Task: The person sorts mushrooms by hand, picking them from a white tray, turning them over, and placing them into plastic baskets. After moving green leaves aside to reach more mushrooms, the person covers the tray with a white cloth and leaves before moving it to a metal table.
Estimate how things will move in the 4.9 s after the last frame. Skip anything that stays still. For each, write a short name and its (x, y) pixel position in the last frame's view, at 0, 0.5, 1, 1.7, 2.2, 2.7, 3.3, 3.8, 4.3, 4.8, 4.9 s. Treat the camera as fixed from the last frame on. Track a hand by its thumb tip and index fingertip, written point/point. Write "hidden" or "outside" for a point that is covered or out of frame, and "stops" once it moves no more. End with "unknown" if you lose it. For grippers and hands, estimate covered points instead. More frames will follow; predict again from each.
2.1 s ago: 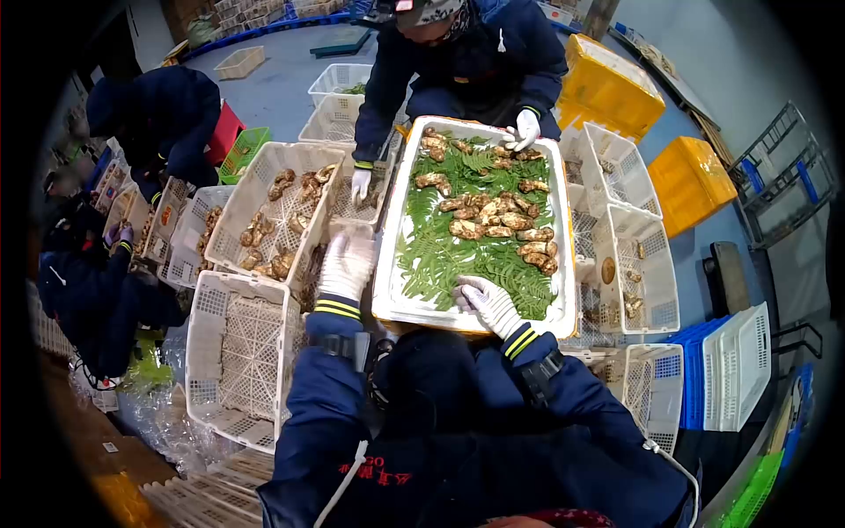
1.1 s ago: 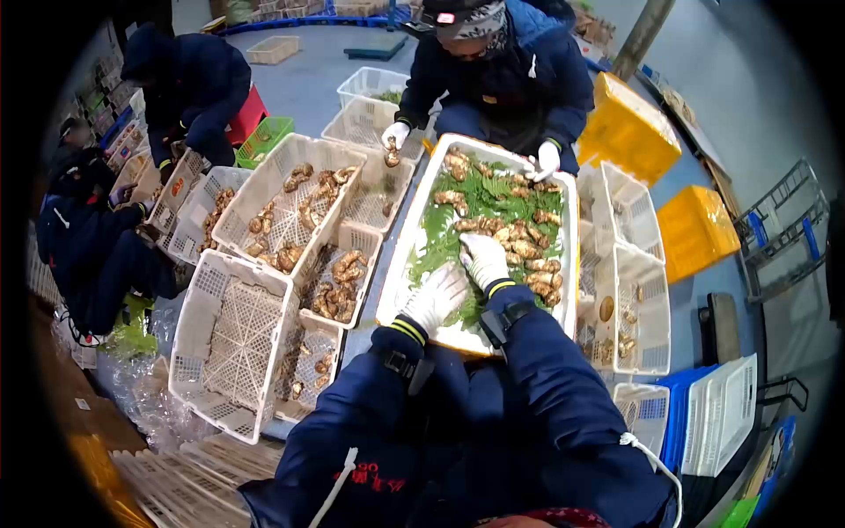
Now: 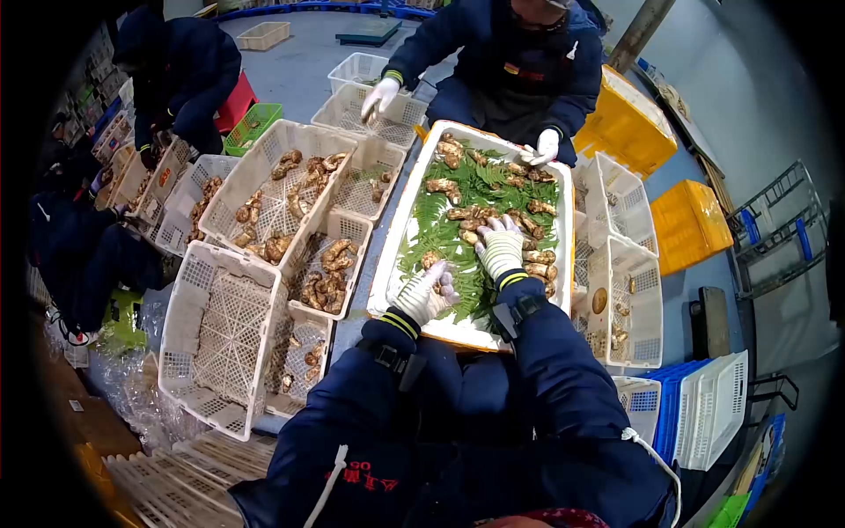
plump brown mushroom: (432, 268) (430, 269) (440, 272) (435, 267) (432, 267) hidden hidden (422, 267) (430, 265) (545, 276) (578, 293)
brown and cream mushroom: (471, 238) (472, 250) (455, 266) (451, 260) (447, 260) hidden hidden (440, 258) (447, 267) (558, 281) (587, 299)
handful of brown mushrooms: (515, 239) (511, 239) (507, 239) (510, 236) (505, 230) (457, 240) (335, 259) stops
left hand: (438, 263)/(452, 264) (440, 263)/(449, 261) (451, 275)/(459, 270) (446, 272)/(453, 265) (447, 271)/(454, 265) (439, 265)/(445, 256) (435, 263)/(452, 259) (436, 268)/(445, 262) (421, 252)/(444, 252) (426, 252)/(455, 256) (428, 252)/(455, 257)
right hand: (479, 245)/(482, 229) (484, 257)/(474, 238) (515, 251)/(520, 231) (521, 247)/(526, 227) (527, 238)/(508, 218) (431, 256)/(425, 232) (319, 261)/(325, 263) (478, 263)/(486, 249) (431, 282)/(454, 255) (540, 297)/(558, 276) (572, 312)/(592, 294)

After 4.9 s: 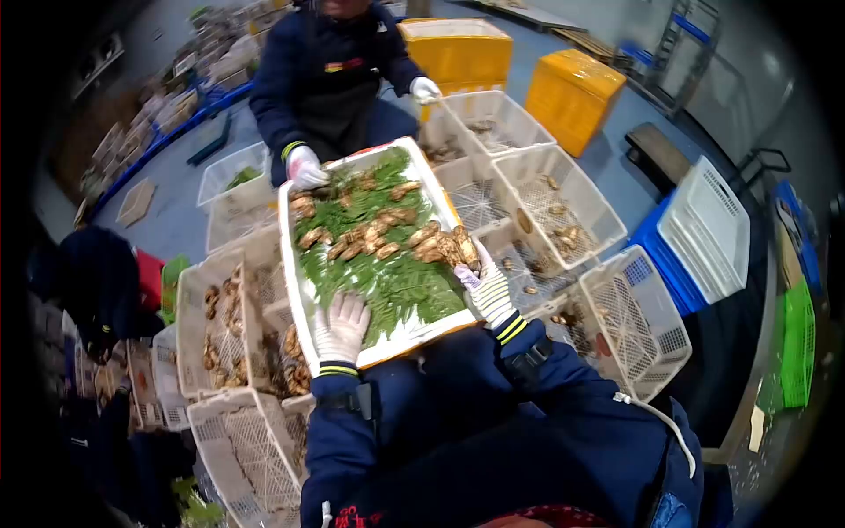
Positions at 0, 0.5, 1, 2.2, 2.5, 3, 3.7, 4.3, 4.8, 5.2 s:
plump brown mushroom: (448, 249) (347, 302) (335, 317) (339, 311) (336, 325) (332, 325) (339, 323) (336, 325) (348, 324) (351, 325)
brown and cream mushroom: (465, 247) (358, 291) (344, 303) (348, 295) (342, 307) (337, 307) (342, 306) (344, 306) (503, 252) (606, 307)
right hand: (457, 268)/(471, 237) (361, 312)/(359, 283) (345, 318)/(345, 291) (354, 304)/(354, 284) (376, 276)/(364, 278) (349, 317)/(352, 285) (371, 284)/(363, 281) (353, 315)/(354, 299) (512, 261)/(497, 260) (613, 309)/(595, 297)

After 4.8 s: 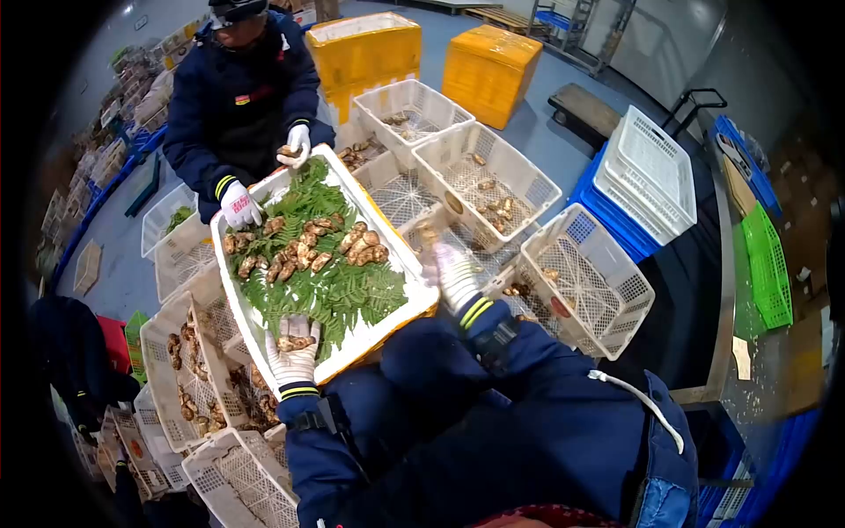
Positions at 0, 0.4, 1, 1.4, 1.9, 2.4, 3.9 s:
plump brown mushroom: (296, 343) (300, 344) (345, 313) (418, 253) hidden hidden hidden
brown and cream mushroom: (429, 239) (555, 270) (552, 275) (552, 275) (552, 275) (552, 275) hidden
mottled brown mushroom: (371, 255) (371, 255) (371, 255) (371, 255) (371, 255) (371, 255) (340, 310)
left hand: (264, 330)/(283, 316) (276, 329)/(285, 319) (323, 295)/(337, 280) (343, 292)/(355, 284) (290, 331)/(290, 322) (278, 336)/(284, 324) (311, 320)/(308, 304)
right hand: (439, 246)/(424, 248) (561, 270)/(541, 263) (420, 279)/(414, 263) (429, 258)/(419, 264) (465, 224)/(460, 224) (402, 238)/(399, 225) (327, 290)/(331, 314)

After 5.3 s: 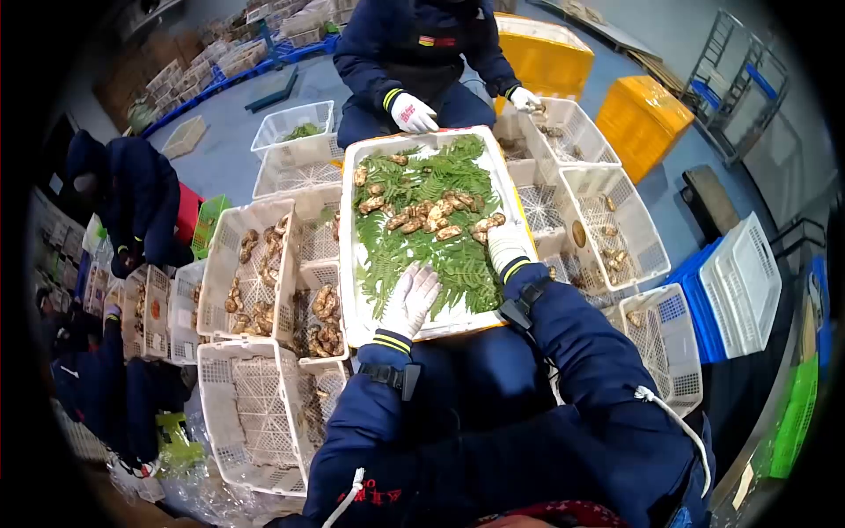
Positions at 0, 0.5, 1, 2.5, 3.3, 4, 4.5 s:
thick pale-stemmed mushroom: (486, 236) (429, 278) (399, 269) hidden hidden hidden hidden
brown-capped mushroom: (488, 223) (488, 223) (488, 223) (453, 253) (422, 280) (594, 332) hidden
left hand: (406, 275)/(417, 263) (415, 276)/(422, 270) (399, 290)/(379, 273) (419, 283)/(415, 267) (421, 302)/(397, 268) (409, 288)/(391, 268) (403, 284)/(395, 271)
right hand: (498, 234)/(501, 234) (437, 273)/(426, 264) (464, 269)/(461, 242) (464, 262)/(457, 242) (428, 295)/(417, 294) (598, 319)/(592, 323) (595, 268)/(594, 263)

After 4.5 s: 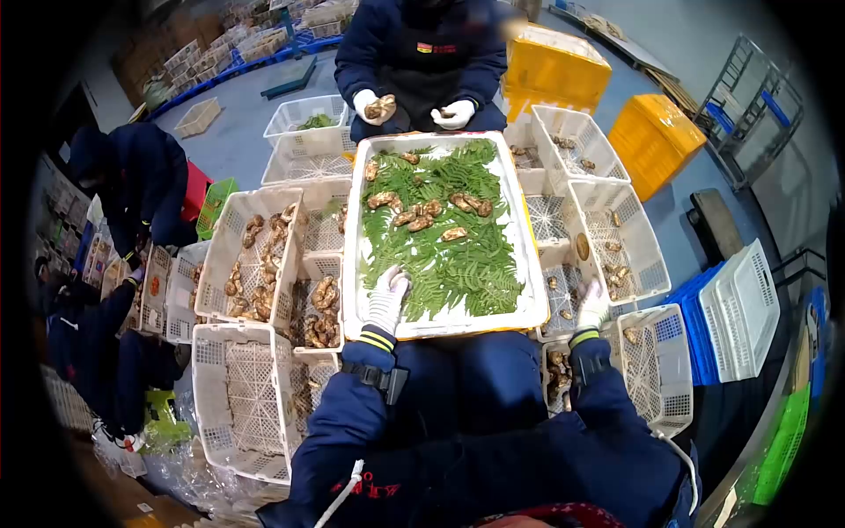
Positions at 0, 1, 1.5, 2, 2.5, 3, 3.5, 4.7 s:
small tan mushroom: (454, 234) (410, 251) (373, 283) (366, 288) (377, 291) (374, 291) (378, 298) (375, 298)
short brown mushroom: (420, 223) (420, 223) (402, 220) (402, 235) (388, 275) (391, 280) stops
dark-capped mushroom: (405, 218) (405, 218) (405, 218) (405, 218) (405, 218) (407, 225) (408, 209) (400, 252)
left hand: (405, 281)/(398, 268) (372, 277)/(382, 262) (375, 278)/(383, 265) (371, 276)/(374, 261) (377, 277)/(375, 260) (371, 276)/(374, 259) (373, 276)/(376, 263) (349, 270)/(379, 256)
right hand: (596, 282)/(595, 276) (416, 260)/(416, 259) (401, 221)/(400, 205) (397, 230)/(390, 235) (414, 230)/(419, 232) (417, 223)/(414, 217) (421, 216)/(416, 211) (408, 251)/(400, 265)

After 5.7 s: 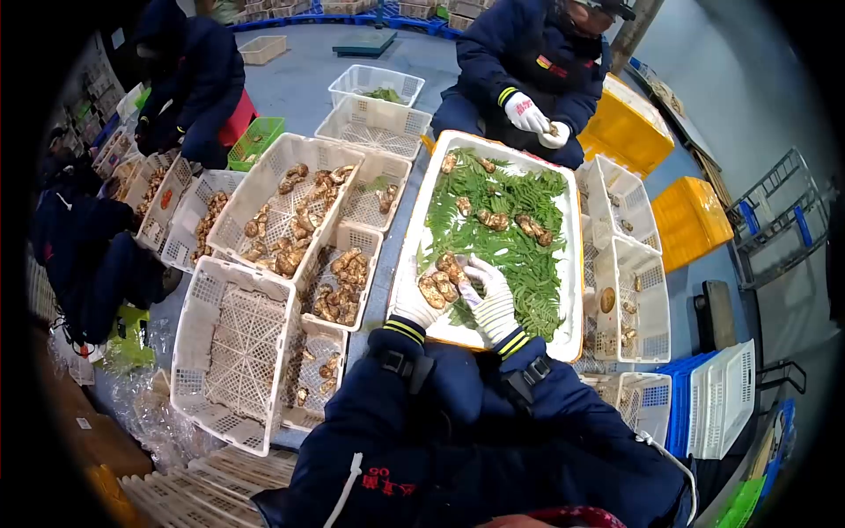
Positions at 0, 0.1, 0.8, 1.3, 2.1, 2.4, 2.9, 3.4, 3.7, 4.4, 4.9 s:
small tan mushroom: (430, 292) (431, 293) (432, 293) (431, 292) (439, 294) (438, 293) (436, 290) (495, 270) (614, 300) hidden hidden
short brown mushroom: (445, 286) (446, 287) (445, 287) (444, 284) (452, 286) (451, 286) (449, 281) (501, 269) (619, 299) hidden hidden
dark-capped mushroom: (452, 269) (452, 270) (452, 269) (453, 269) (637, 345) (626, 395) hidden hidden hidden hidden hidden
reddish-brown mushroom: (531, 228) (531, 228) (531, 228) (531, 228) (531, 228) (531, 228) (531, 228) (531, 228) (531, 228) (530, 226) (509, 252)
left hand: (410, 254)/(451, 252) (411, 254)/(451, 254) (412, 255)/(443, 255) (409, 253)/(452, 251) (431, 257)/(457, 257) (430, 259)/(453, 257) (416, 255)/(450, 254) (423, 263)/(446, 253) (426, 257)/(455, 257) (434, 260)/(457, 257) (441, 263)/(463, 263)
right hand: (461, 287)/(468, 271) (461, 287)/(468, 271) (458, 288)/(464, 266) (502, 271)/(499, 263) (638, 340)/(631, 338) (634, 398)/(624, 394) (525, 289)/(529, 268) (498, 273)/(492, 265) (627, 295)/(614, 291) (547, 239)/(557, 226) (516, 262)/(526, 232)

